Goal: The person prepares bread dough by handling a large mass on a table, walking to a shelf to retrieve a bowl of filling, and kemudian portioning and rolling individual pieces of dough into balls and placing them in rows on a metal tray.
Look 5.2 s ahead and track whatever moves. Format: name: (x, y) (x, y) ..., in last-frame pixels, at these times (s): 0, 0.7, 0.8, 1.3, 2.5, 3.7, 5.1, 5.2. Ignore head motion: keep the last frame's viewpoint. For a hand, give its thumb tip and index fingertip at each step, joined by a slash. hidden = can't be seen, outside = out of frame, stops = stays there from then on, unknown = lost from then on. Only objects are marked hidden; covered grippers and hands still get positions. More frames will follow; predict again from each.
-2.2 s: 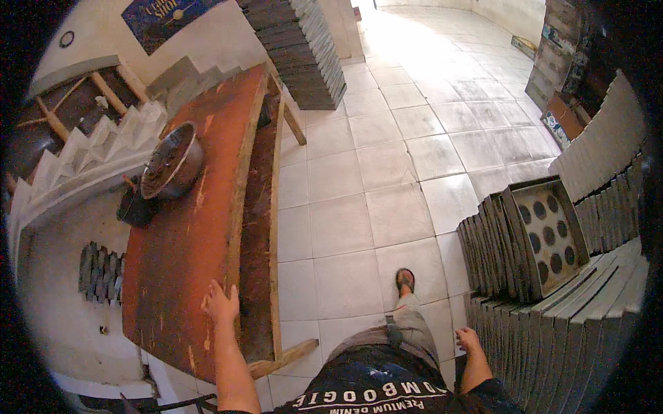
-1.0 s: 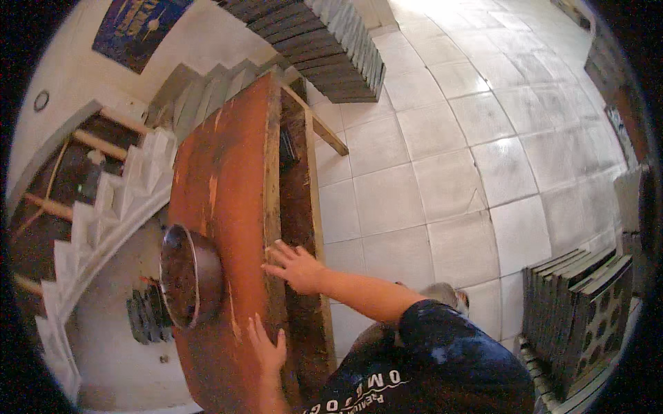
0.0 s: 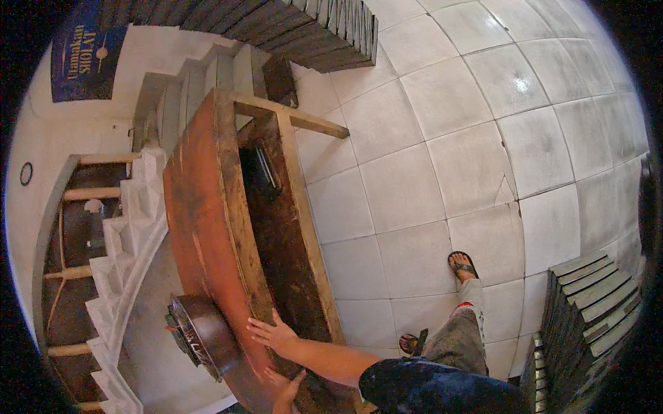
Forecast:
left hand: (309, 377)/(270, 370) (314, 363)/(277, 363) (315, 365)/(281, 359) (300, 407)/(289, 408) outside outside unknown
right hand: (276, 346)/(253, 337) (293, 329)/(263, 329) (296, 324)/(266, 324) (281, 323)/(260, 319) outside outside outside outside

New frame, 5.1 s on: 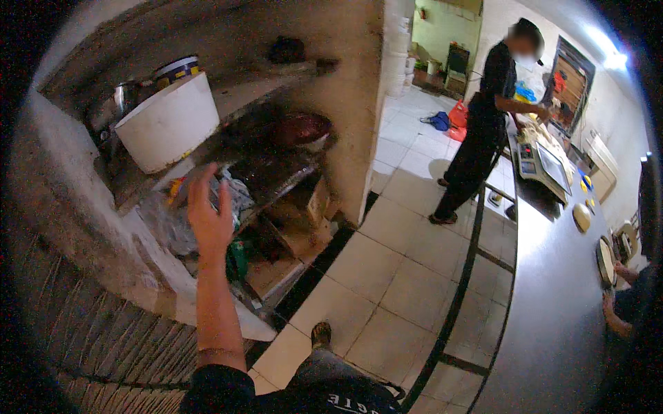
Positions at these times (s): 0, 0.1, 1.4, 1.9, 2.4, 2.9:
white plastic tub of yellow filling: (169, 124) (169, 124) (173, 104) (175, 92) (170, 114) (175, 112)
left hand: (227, 185)/(217, 170) (181, 145)/(171, 132) (217, 180)/(194, 177) (173, 140)/(156, 139) (134, 137)/(127, 138) (155, 109)/(147, 115)
right hand: outside (542, 385)/(548, 381) (234, 139)/(228, 132) (209, 125)/(202, 107) (177, 95)/(183, 89) (190, 106)/(200, 80)

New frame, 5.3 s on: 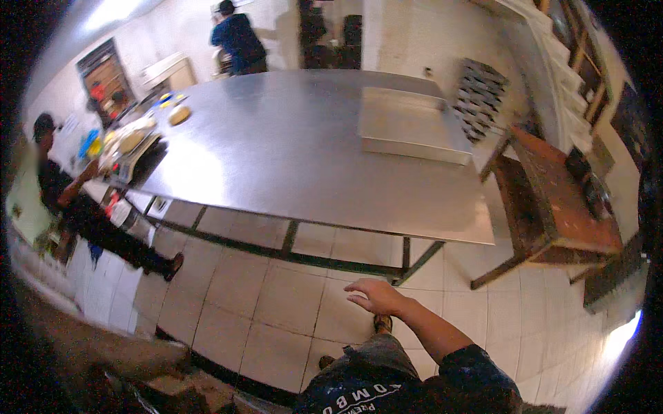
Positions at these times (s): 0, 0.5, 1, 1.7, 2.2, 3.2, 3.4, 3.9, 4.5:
square metal tray: (410, 124) (410, 124) (410, 124) (410, 124) (422, 130) (417, 131) stops
right hand: (350, 300)/(348, 291) (449, 172)/(454, 156) (431, 155)/(433, 147) (447, 177)/(450, 156) (442, 221)/(452, 207) (425, 242)/(425, 225) (479, 219)/(484, 207) (435, 207)/(440, 191) (428, 206)/(433, 190)

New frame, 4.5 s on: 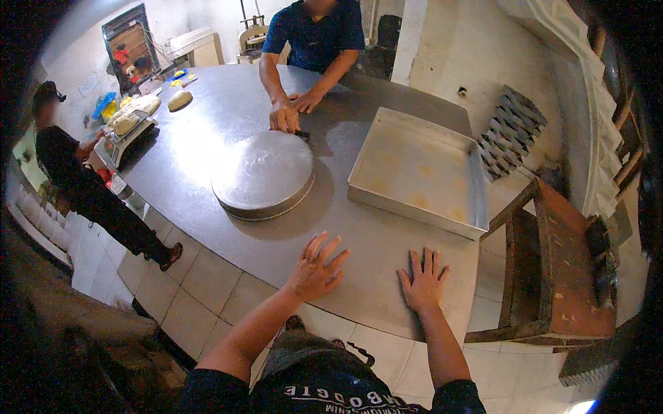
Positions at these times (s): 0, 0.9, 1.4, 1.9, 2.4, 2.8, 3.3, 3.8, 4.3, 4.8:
spiral of pre-cut dough: hidden hidden hidden (276, 205) (276, 205) (256, 175) stops
small dough piece: hidden hidden hidden hidden (294, 183) (330, 232) (353, 246) (376, 258) (381, 229) (400, 219)
small dough piece: hidden hidden hidden hidden hidden hidden (326, 244) (271, 236) (313, 235) (276, 221)
left hand: (339, 271)/(347, 253) (273, 261)/(283, 246) (267, 264)/(275, 253) (266, 258)/(270, 249) (266, 253)/(268, 245) (297, 226)/(299, 208) (311, 241)/(327, 233) (285, 238)/(278, 232) (319, 235)/(320, 228) (291, 221)/(284, 219)
right hand: (402, 272)/(415, 252) (338, 250)/(348, 230) (328, 229)/(335, 216) (319, 225)/(325, 210) (292, 205)/(307, 194) (344, 257)/(353, 249) (358, 279)/(365, 262) (368, 267)/(377, 259) (379, 240)/(386, 238) (399, 237)/(408, 230)

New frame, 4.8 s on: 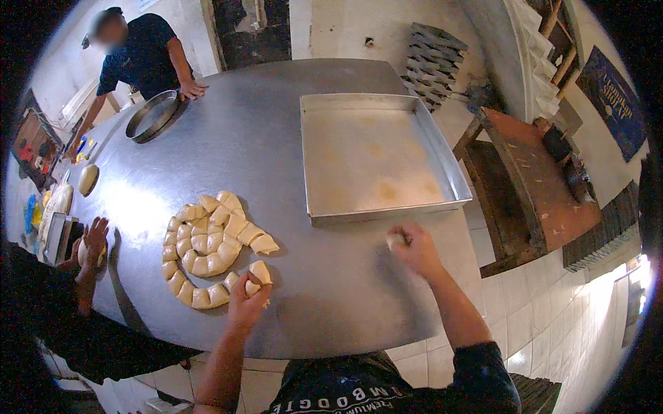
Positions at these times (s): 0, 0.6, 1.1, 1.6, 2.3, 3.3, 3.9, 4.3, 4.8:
small dough piece: (396, 241) (313, 223) stops
small dough piece: (252, 287) (374, 279) (405, 281) (401, 257) (332, 217) (332, 224) stops
small dough piece: (261, 272) (261, 272) (261, 272) (262, 272) (280, 273) (388, 266) (401, 199) (348, 222) (348, 222)
small dough piece: (265, 244) (265, 244) (265, 244) (265, 244) (265, 244) (270, 246) (256, 267) (342, 283) (386, 300)
left hand: (271, 284)/(262, 285) (331, 270)/(342, 272) (313, 229)/(313, 220) (265, 277)/(260, 263) (268, 252)/(284, 260) (267, 252)/(276, 240) (271, 263)/(262, 258) (325, 289)/(334, 269) (305, 293)/(313, 281)
right hand: (390, 245)/(394, 231) (372, 283)/(368, 266) (394, 275)/(402, 265) (402, 258)/(408, 252) (340, 201)/(340, 191) (392, 261)/(398, 255) (392, 208)/(395, 195) (341, 270)/(341, 250) (379, 288)/(388, 277)

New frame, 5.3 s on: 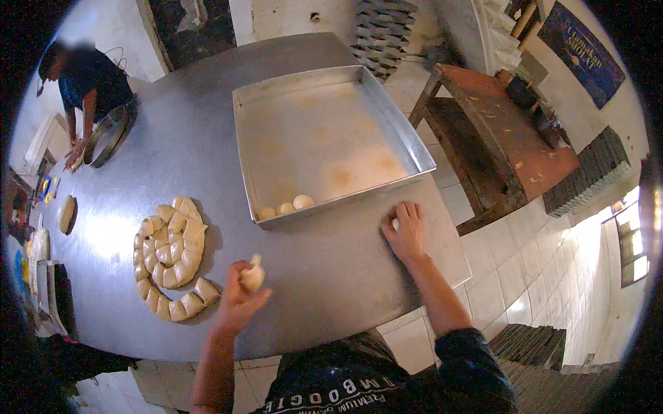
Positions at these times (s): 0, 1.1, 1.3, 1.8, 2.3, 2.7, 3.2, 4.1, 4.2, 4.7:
small dough piece: (396, 224) (317, 199) stops
small dough piece: (252, 275) (367, 261) (345, 278) (393, 221) (338, 183) (335, 194) stops
small dough piece: (207, 291) (207, 293) (208, 292) (248, 282) (273, 285) (351, 286) (377, 270) (393, 245) (403, 221) (352, 188)
small dough piece: (193, 303) (193, 303) (193, 303) (193, 303) (193, 303) (193, 303) (188, 306) (296, 284) (280, 286) (308, 292)
left hand: (263, 288)/(251, 278) (222, 294)/(204, 276) (217, 294)/(207, 283) (271, 285)/(259, 283) (287, 278)/(280, 278) (293, 305)/(293, 292) (208, 309)/(200, 297) (304, 294)/(289, 278) (292, 293)/(279, 284) (285, 296)/(308, 289)
right hand: (375, 232)/(385, 222) (365, 249)/(365, 227) (339, 265)/(343, 247) (380, 232)/(388, 222) (351, 167)/(350, 158) (346, 289)/(333, 277) (362, 268)/(366, 262) (387, 239)/(389, 228) (398, 220)/(398, 207) (317, 277)/(310, 257)

